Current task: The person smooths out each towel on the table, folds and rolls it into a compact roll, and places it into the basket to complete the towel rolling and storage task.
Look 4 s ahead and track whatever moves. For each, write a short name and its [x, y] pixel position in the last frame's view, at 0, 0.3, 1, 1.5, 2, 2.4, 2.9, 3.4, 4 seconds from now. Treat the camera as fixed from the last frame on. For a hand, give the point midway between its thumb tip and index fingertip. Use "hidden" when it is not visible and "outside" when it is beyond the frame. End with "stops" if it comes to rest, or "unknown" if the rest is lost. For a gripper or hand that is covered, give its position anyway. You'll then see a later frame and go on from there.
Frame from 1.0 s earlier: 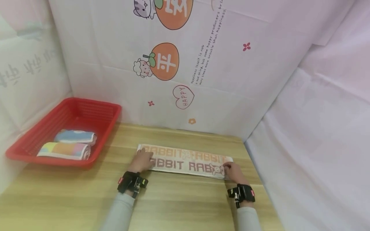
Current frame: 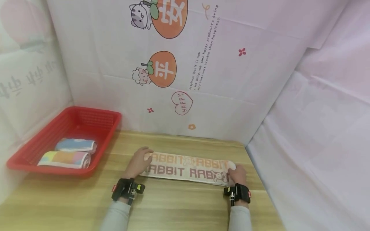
white towel with RABBIT lettering: [187, 168] [189, 168] [180, 167] [169, 164] [170, 163] [166, 160] [162, 163] stops
left hand: [156, 155] [158, 154] [178, 156] [185, 164] [171, 159] [158, 148] [144, 157] [157, 164] [164, 164]
right hand: [234, 170] [237, 162] [210, 155] [182, 161] [177, 162] [182, 163] [181, 170] [180, 170] [170, 179]

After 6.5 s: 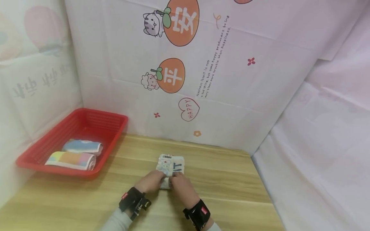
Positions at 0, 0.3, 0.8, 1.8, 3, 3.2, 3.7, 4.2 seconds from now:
white towel with RABBIT lettering: [171, 169] [171, 169] [170, 168] [170, 176] [168, 177] [168, 179] [156, 159] hidden
left hand: [168, 182] [168, 180] [169, 174] [171, 177] [174, 178] [174, 183] [158, 163] unknown
right hand: [175, 184] [176, 184] [175, 178] [176, 183] [173, 182] [171, 186] [157, 161] unknown

